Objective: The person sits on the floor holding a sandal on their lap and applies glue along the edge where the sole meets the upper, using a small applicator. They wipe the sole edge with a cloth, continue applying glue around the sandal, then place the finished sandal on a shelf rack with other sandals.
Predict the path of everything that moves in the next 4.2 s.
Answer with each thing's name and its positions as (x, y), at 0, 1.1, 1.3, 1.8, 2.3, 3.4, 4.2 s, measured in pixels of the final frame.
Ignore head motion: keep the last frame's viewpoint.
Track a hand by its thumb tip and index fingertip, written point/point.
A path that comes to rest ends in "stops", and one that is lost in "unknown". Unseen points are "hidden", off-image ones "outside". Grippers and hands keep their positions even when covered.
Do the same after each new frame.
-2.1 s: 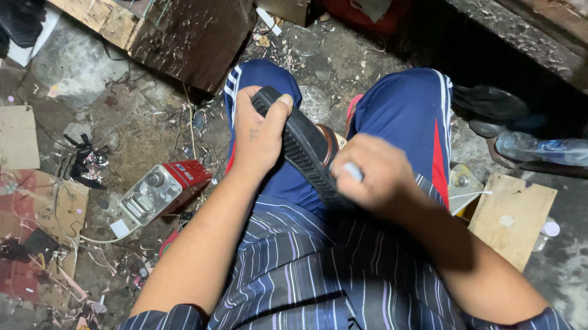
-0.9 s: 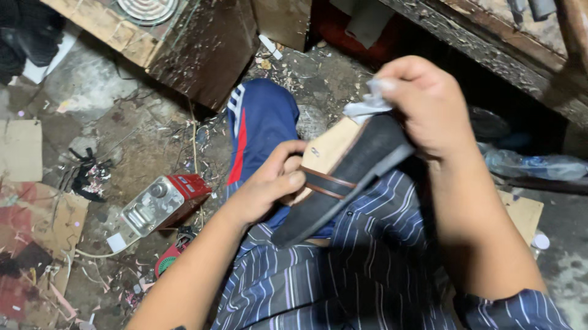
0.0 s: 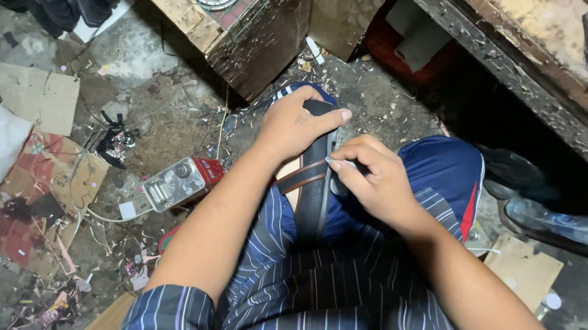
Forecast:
black shoe with brown strap on a last: (311, 174) (313, 172) (312, 174) (310, 173) (312, 172) (311, 170) (303, 159)
small white cloth: (338, 171) hidden hidden hidden hidden hidden (350, 177)
left hand: (348, 120)/(320, 109) (351, 118)/(323, 107) (350, 121)/(324, 110) (350, 119)/(324, 109) (349, 118)/(325, 109) (347, 116)/(323, 109) (312, 97)/(296, 90)
right hand: (334, 167)/(334, 160) (329, 168)/(332, 163) (328, 169)/(328, 163) (325, 169)/(328, 164) (327, 167)/(328, 162) (328, 170)/(326, 162) (370, 158)/(368, 154)

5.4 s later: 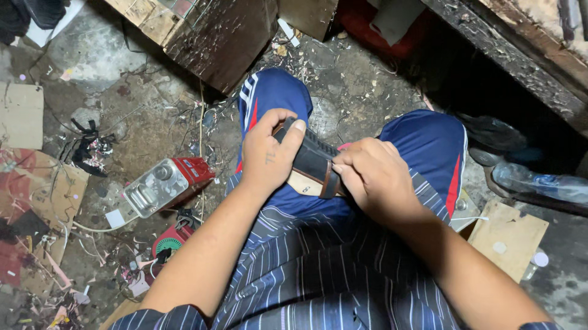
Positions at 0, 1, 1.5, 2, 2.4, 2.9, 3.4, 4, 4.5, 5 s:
black shoe with brown strap on a last: (316, 165) (317, 164) (315, 165) (316, 164) (317, 163) (316, 163) (317, 161) (323, 166) (318, 163) (340, 157)
small white cloth: hidden hidden hidden (360, 152) hidden hidden hidden (361, 160) (382, 150) (402, 141)
left hand: (300, 125)/(294, 120) (303, 125)/(295, 119) (304, 125)/(298, 120) (305, 125)/(296, 118) (305, 123)/(297, 117) (304, 124)/(296, 118) (306, 121)/(298, 117) (305, 123)/(298, 118) (305, 122)/(299, 118) (279, 129)/(279, 121)
right hand: (336, 172)/(337, 167) (338, 181)/(339, 180) (335, 181)/(336, 175) (337, 186)/(335, 182) (336, 176)/(338, 174) (338, 172)/(340, 166) (341, 161)/(343, 156) (345, 157)/(344, 154) (337, 165)/(338, 162) (438, 137)/(434, 134)

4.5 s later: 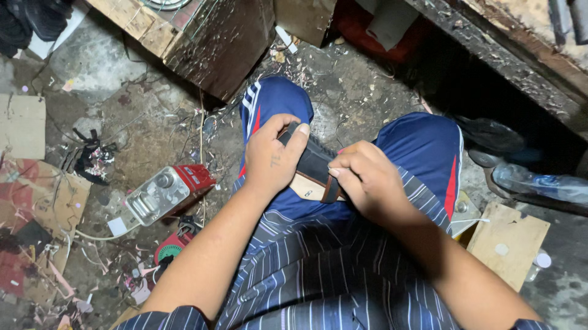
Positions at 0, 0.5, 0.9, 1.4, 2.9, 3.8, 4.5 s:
black shoe with brown strap on a last: (317, 169) (339, 163) (332, 191) (291, 163) stops
small white cloth: (380, 155) (400, 145) (346, 103) (329, 159) (320, 169) (320, 169) hidden
left hand: (304, 129)/(298, 125) (277, 136)/(278, 128) (325, 160)/(336, 133) (306, 121)/(271, 84) (311, 120)/(270, 83) stops
right hand: (335, 171)/(336, 168) (435, 142)/(431, 138) (374, 77)/(373, 74) (334, 156)/(329, 147) (311, 174)/(311, 160) (307, 171)/(312, 164) (306, 172)/(315, 163)

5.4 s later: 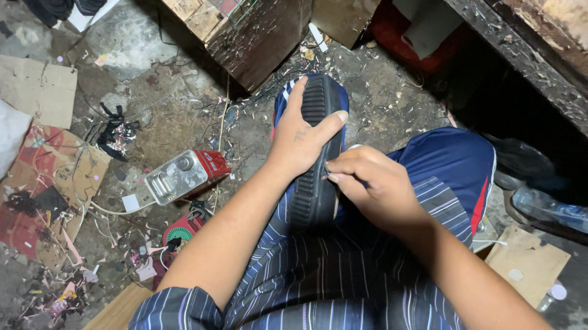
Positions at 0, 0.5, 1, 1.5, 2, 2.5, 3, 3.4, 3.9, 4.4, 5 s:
small white cloth: hidden (334, 183) (332, 179) (329, 175) (327, 170) (325, 167) (335, 168) (343, 169) (340, 171) stops
left hand: (343, 118)/(305, 77) (346, 123)/(306, 79) (349, 123)/(309, 78) (337, 125)/(307, 82) (338, 122)/(307, 79) (340, 121)/(312, 79) (342, 123)/(310, 80) (347, 121)/(320, 79) (352, 121)/(308, 75) stops
right hand: (334, 179)/(332, 167) (338, 184)/(335, 179) (338, 186)/(338, 180) (331, 188)/(327, 182) (331, 182)/(327, 176) (331, 187)/(324, 178) (331, 182)/(331, 177) (347, 179)/(347, 173) (339, 181)/(341, 173) (339, 173)/(341, 169) (344, 170)/(343, 167)

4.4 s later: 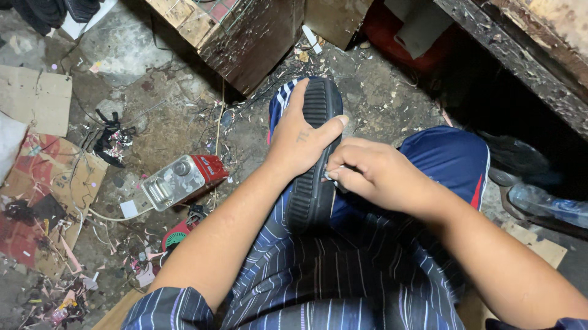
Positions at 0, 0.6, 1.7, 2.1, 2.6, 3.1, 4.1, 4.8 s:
black shoe with brown strap on a last: (315, 159) (316, 159) (319, 156) (322, 158) (323, 158) (317, 160) (373, 189) (373, 197)
small white cloth: (332, 176) (335, 174) (347, 172) (350, 175) (353, 175) (343, 177) (431, 168) (408, 213)
left hand: (342, 122)/(303, 79) (345, 121)/(304, 77) (339, 117)/(286, 79) (341, 120)/(284, 81) (344, 124)/(287, 84) (323, 118)/(293, 81) (338, 179)/(331, 143) (370, 217)/(382, 177)
right hand: (333, 175)/(336, 171) (339, 172)/(338, 169) (335, 169)/(338, 166) (340, 178)/(344, 176) (342, 179)/(346, 175) (343, 170)/(343, 164) (441, 167)/(439, 163) (426, 209)/(425, 199)

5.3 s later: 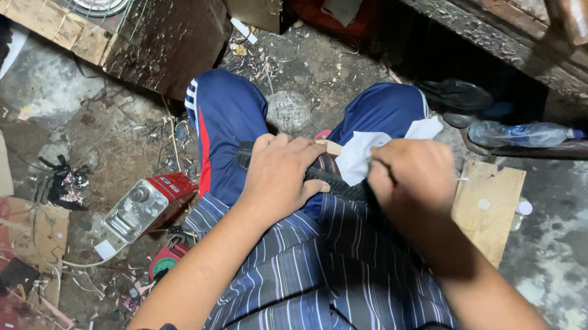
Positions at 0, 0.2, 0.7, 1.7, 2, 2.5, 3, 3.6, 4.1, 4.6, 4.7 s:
small white cloth: (362, 154) (348, 153) (329, 147) (345, 149) hidden hidden hidden (344, 165) (347, 156) (343, 151) (342, 147)
left hand: (327, 193)/(324, 148) (327, 193)/(324, 149) (330, 189)/(327, 144) (330, 189)/(323, 147) (330, 189)/(323, 148) (328, 190)/(325, 149) (328, 198)/(326, 157) (325, 193)/(321, 166) (326, 201)/(332, 159) (326, 196)/(329, 154) (326, 196)/(330, 153)
right hand: (373, 165)/(375, 159) (339, 176)/(338, 168) (332, 161)/(331, 155) (336, 169)/(339, 168) (337, 169)/(338, 168) (339, 170)/(340, 169) (340, 157)/(342, 156) (356, 166)/(358, 161) (352, 183)/(354, 174) (333, 179)/(337, 177) (334, 178)/(338, 175)

